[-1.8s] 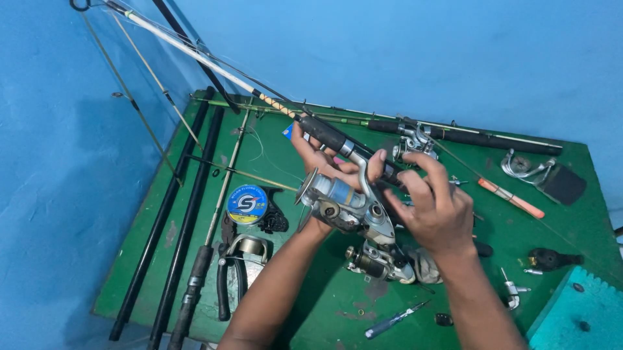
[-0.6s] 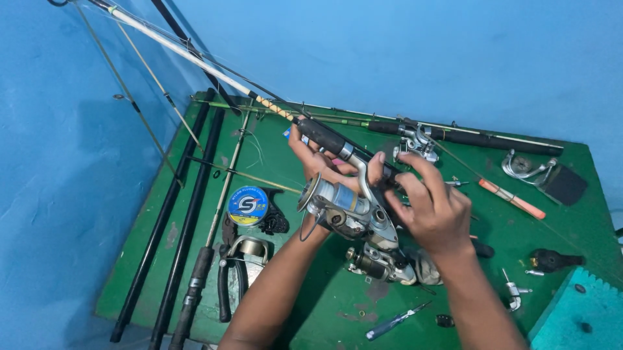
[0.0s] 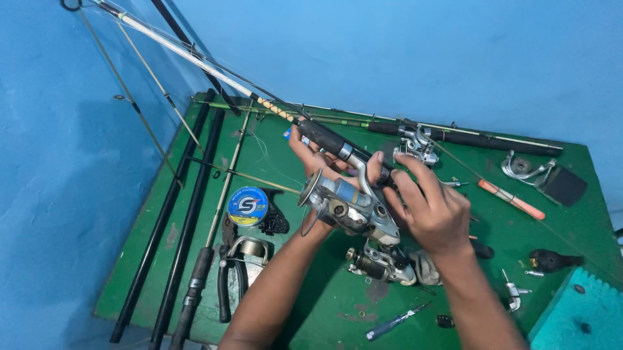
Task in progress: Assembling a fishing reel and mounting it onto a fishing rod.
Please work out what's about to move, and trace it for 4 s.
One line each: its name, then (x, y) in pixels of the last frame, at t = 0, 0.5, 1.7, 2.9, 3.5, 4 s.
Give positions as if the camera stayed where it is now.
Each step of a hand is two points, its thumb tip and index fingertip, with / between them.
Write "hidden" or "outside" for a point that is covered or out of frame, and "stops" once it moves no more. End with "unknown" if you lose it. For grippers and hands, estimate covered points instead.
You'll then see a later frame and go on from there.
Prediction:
white fishing rod with black grip: (317, 133) (318, 132) (314, 136) (332, 147) stops
silver spinning reel with gold-rimmed spool: (347, 204) (349, 203) (348, 199) (379, 207) (377, 199) (373, 186)
left hand: (374, 143)/(304, 111) (375, 146)/(305, 115) (375, 151)/(308, 122) (385, 164)/(322, 134) (389, 169)/(335, 140) (396, 162)/(339, 140)
right hand: (388, 183)/(397, 170) (387, 181)/(397, 169) (388, 184)/(396, 172) (390, 183)/(401, 184) (395, 169)/(404, 176) (391, 184)/(396, 175)

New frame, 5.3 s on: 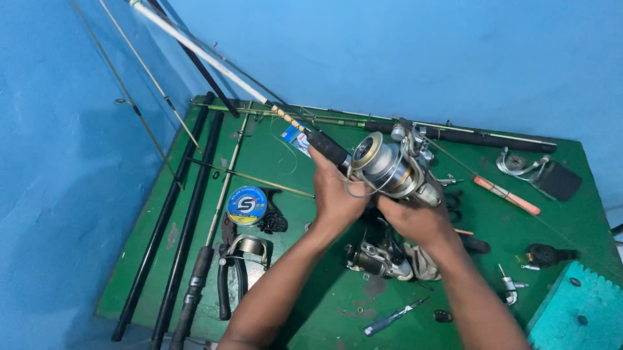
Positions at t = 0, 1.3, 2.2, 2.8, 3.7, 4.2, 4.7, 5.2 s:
white fishing rod with black grip: (325, 146) (380, 139) (400, 120) (411, 119) (424, 120) (412, 126) (407, 132) (416, 130)
silver spinning reel with gold-rimmed spool: (389, 169) (343, 211) (340, 186) (352, 170) (351, 188) (346, 184) (349, 190) (351, 189)
left hand: (373, 172)/(337, 148) (339, 201)/(358, 163) (278, 139)/(288, 128) (326, 195)/(311, 127) (292, 137)/(310, 136) (361, 199)/(315, 127) (314, 210)/(307, 143) (344, 219)/(337, 133)
right hand: (381, 191)/(379, 166) (390, 205)/(402, 201) (403, 183)/(411, 189) (411, 188)/(413, 180) (425, 193)/(419, 188) (415, 194)/(407, 172) (415, 195)/(415, 192) (421, 193)/(419, 191)

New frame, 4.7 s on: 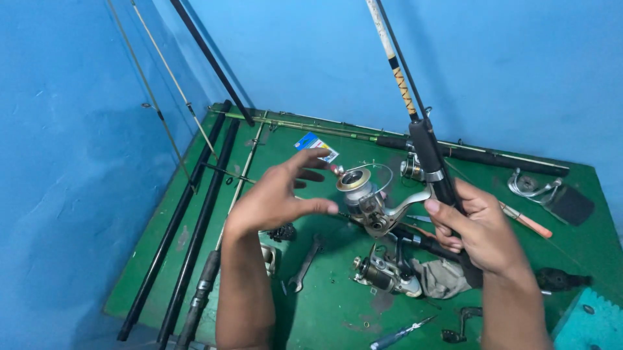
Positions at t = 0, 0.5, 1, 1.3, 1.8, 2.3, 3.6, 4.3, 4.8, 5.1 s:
white fishing rod with black grip: (424, 145) (433, 143) (431, 146) (427, 148) (424, 152) (393, 167) (379, 177) (415, 191) (421, 185) (436, 171)
silver spinning reel with gold-rimmed spool: (365, 199) (367, 198) (362, 202) (363, 198) (361, 207) (351, 218) (368, 195) (407, 207) (411, 209) (398, 200)
left hand: (332, 216)/(327, 152) (360, 226)/(356, 143) (310, 146)/(331, 152) (372, 238)/(362, 144) (345, 176)/(345, 161) (352, 168)/(363, 134) (289, 156)/(283, 110) (218, 149)/(212, 102) (235, 145)/(215, 118) (320, 158)/(322, 156)
right hand: (431, 207)/(431, 204) (437, 205)/(435, 202) (437, 210)/(436, 209) (433, 209)/(431, 204) (433, 214)/(426, 201) (417, 223)/(415, 219) (411, 220)/(422, 195) (472, 233)/(479, 204) (471, 229)/(479, 200) (464, 221)/(472, 194)

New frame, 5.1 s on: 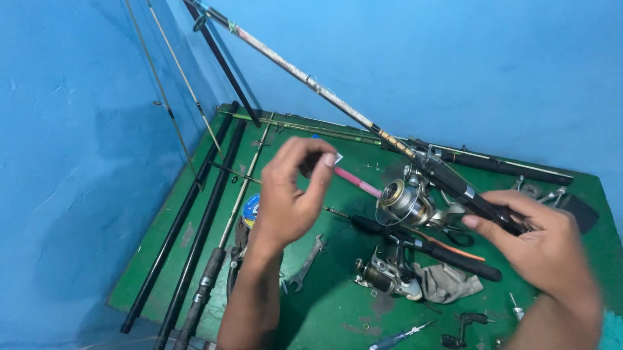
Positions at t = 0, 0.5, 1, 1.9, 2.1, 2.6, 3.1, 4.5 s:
white fishing rod with black grip: (446, 176) (457, 153) (461, 152) (477, 139) (469, 141) (464, 138) (423, 143) (347, 201)
silver spinning reel with gold-rimmed spool: (407, 204) (399, 188) (393, 200) (396, 191) (387, 189) (397, 178) (366, 174) (359, 200)
left hand: (331, 159)/(333, 157) (399, 220)/(390, 156) (384, 233)/(395, 166) (372, 206)/(379, 158) (355, 156)/(366, 155) (356, 177)/(349, 144) (385, 203)/(344, 129) (234, 129)/(239, 123)
right hand: (473, 227)/(482, 200) (469, 214)/(476, 194) (469, 214)/(466, 206) (477, 205)/(472, 197) (468, 206)/(464, 198) (464, 200)/(463, 194) (427, 210)/(428, 200) (384, 249)/(384, 224)

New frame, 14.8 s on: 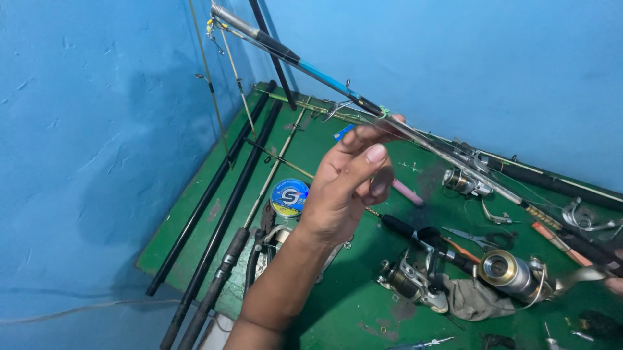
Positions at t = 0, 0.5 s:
left hand: (380, 156)/(393, 127) (366, 146)/(373, 143)

